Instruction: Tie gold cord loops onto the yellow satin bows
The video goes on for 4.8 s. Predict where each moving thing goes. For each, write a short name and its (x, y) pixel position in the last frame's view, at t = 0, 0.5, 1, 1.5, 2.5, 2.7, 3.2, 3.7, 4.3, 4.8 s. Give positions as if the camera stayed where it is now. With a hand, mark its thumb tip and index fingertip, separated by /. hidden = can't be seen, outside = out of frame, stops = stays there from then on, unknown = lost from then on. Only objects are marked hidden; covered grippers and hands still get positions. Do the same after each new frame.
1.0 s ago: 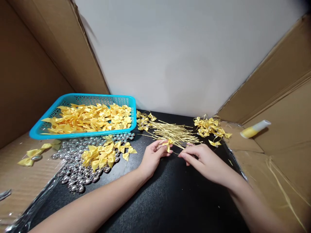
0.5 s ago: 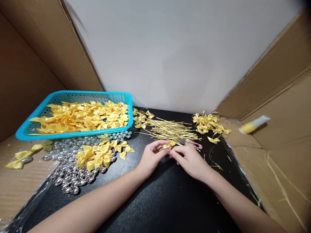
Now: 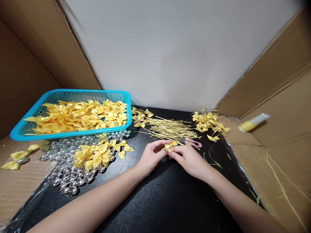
yellow satin bow with silver bell: (171, 146) (173, 145) (173, 147) (169, 149) (172, 150) (172, 150) (171, 149) (172, 150) (172, 145) (164, 130)
gold cord: (170, 153) (169, 156) (169, 159) (173, 161) (177, 157) (176, 157) (175, 159) (176, 159) (177, 154) (157, 140)
left hand: (169, 152)/(173, 144) (174, 149)/(174, 144) (172, 148)/(171, 149) (173, 149)/(172, 152) (175, 151)/(174, 148) (174, 153)/(173, 150) (172, 151)/(174, 150) (174, 153)/(174, 151) (171, 146)/(167, 142) (161, 131)/(155, 128)
right hand: (169, 152)/(170, 161) (171, 150)/(172, 161) (168, 152)/(172, 163) (171, 148)/(170, 149) (175, 142)/(175, 145) (175, 144)/(175, 148) (173, 150)/(175, 154) (174, 145)/(176, 149) (178, 140)/(179, 142) (169, 146)/(171, 149)

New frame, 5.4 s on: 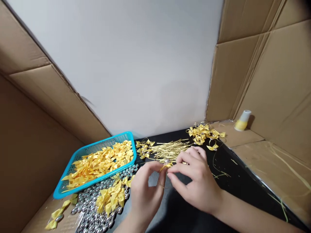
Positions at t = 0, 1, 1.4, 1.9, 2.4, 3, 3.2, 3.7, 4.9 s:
yellow satin bow with silver bell: (167, 165) (168, 161) (175, 168) (168, 162) (174, 169) (162, 158) (165, 161) (170, 166) (161, 159)
gold cord: (164, 176) (166, 176) (180, 180) (177, 168) (178, 177) (170, 167) (170, 169) (175, 176) (161, 177)
left hand: (163, 170)/(163, 171) (164, 166)/(163, 170) (169, 170)/(168, 178) (164, 164)/(160, 170) (168, 169)/(162, 180) (158, 160)/(148, 169) (161, 162)/(153, 173) (163, 167)/(158, 181) (158, 161)/(164, 160)
right hand: (171, 173)/(171, 178) (171, 173)/(172, 178) (176, 153)/(179, 159) (187, 154)/(195, 161) (184, 137)/(193, 145) (176, 177)/(195, 180) (174, 174)/(185, 185) (178, 148)/(181, 156) (168, 207)/(163, 211)

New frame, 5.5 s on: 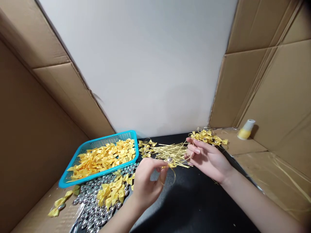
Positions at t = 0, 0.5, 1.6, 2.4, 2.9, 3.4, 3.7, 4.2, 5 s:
gold cord: (175, 172) (176, 170) (174, 176) (173, 174) (173, 172) (174, 176) (176, 180) (174, 176) (171, 176)
left hand: (164, 167)/(165, 168) (163, 166)/(162, 174) (164, 167)/(162, 174) (163, 165)/(159, 173) (162, 164)/(157, 172) (164, 167)/(159, 175) (165, 169)/(161, 179) (163, 167)/(161, 179) (165, 164)/(158, 169)
right hand: (195, 140)/(190, 141) (196, 179)/(203, 189) (175, 161)/(176, 168) (177, 161)/(181, 169) (179, 160)/(181, 165) (173, 163)/(173, 169) (174, 162)/(178, 168) (177, 163)/(181, 172) (174, 170)/(177, 167)

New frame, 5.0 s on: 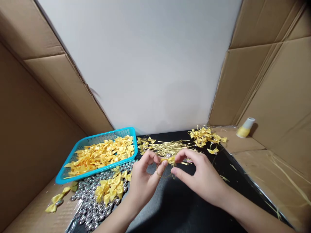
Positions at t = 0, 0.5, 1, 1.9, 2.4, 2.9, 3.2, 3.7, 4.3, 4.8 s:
yellow satin bow with silver bell: (169, 159) (169, 159) (169, 160) (161, 155) (163, 153) (167, 159) (168, 157) (170, 161) (168, 165) (167, 165)
gold cord: (171, 173) (173, 171) (173, 172) (204, 153) (213, 168) (186, 188) (172, 175) (174, 178) (179, 186) (173, 175)
left hand: (165, 161)/(157, 166) (163, 161)/(158, 163) (164, 163)/(160, 165) (159, 156)/(159, 157) (158, 156)/(157, 160) (155, 169)/(159, 168) (161, 162)/(159, 160) (166, 168)/(165, 168) (167, 167)/(160, 165) (163, 175)/(160, 175)
right hand: (174, 167)/(177, 164) (181, 160)/(183, 161) (177, 160)/(174, 164) unknown

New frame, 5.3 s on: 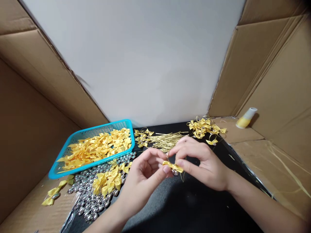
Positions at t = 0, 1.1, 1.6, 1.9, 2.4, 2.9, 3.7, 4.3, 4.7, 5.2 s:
yellow satin bow with silver bell: (173, 168) (167, 157) (169, 159) (170, 163) (169, 161) (169, 162) (169, 160) (168, 161) (169, 162) (171, 165)
gold cord: (182, 176) (178, 166) (175, 170) (176, 176) (168, 170) (172, 175) (172, 173) (177, 167) (175, 170) (177, 168)
left hand: (171, 167)/(166, 162) (165, 161)/(166, 165) (169, 163)/(167, 167) (172, 163)/(168, 169) (167, 160)/(165, 166) (168, 162)/(165, 168) (164, 164)/(167, 166) (164, 165)/(166, 168) (165, 165)/(167, 170) (165, 168)/(168, 171)
right hand: (178, 161)/(177, 170) (173, 167)/(176, 168) (175, 163)/(175, 163) (175, 160)/(174, 160) (180, 172)/(175, 181) (178, 164)/(179, 168) (172, 163)/(176, 172) (172, 165)/(176, 168) (174, 167)/(176, 173) (182, 163)/(185, 163)

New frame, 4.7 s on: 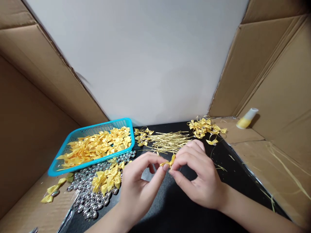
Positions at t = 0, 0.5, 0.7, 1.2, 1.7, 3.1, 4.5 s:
yellow satin bow with silver bell: (169, 162) (171, 165) (176, 168) (171, 159) (171, 157) (173, 166) (170, 156)
gold cord: (175, 170) (178, 167) (181, 157) (178, 159) (178, 175) (184, 158) (169, 165)
left hand: (166, 164)/(168, 169) (165, 167)/(169, 171) (167, 170)/(173, 171) (165, 164)/(166, 165) (167, 157)/(166, 161) (163, 166)/(170, 168) (168, 156)/(168, 156)
right hand: (174, 166)/(177, 173) (182, 163)/(186, 162) (184, 153)/(172, 155) (170, 172)/(171, 158) (166, 172)/(175, 163) (187, 143)/(194, 154) (168, 160)/(167, 164)

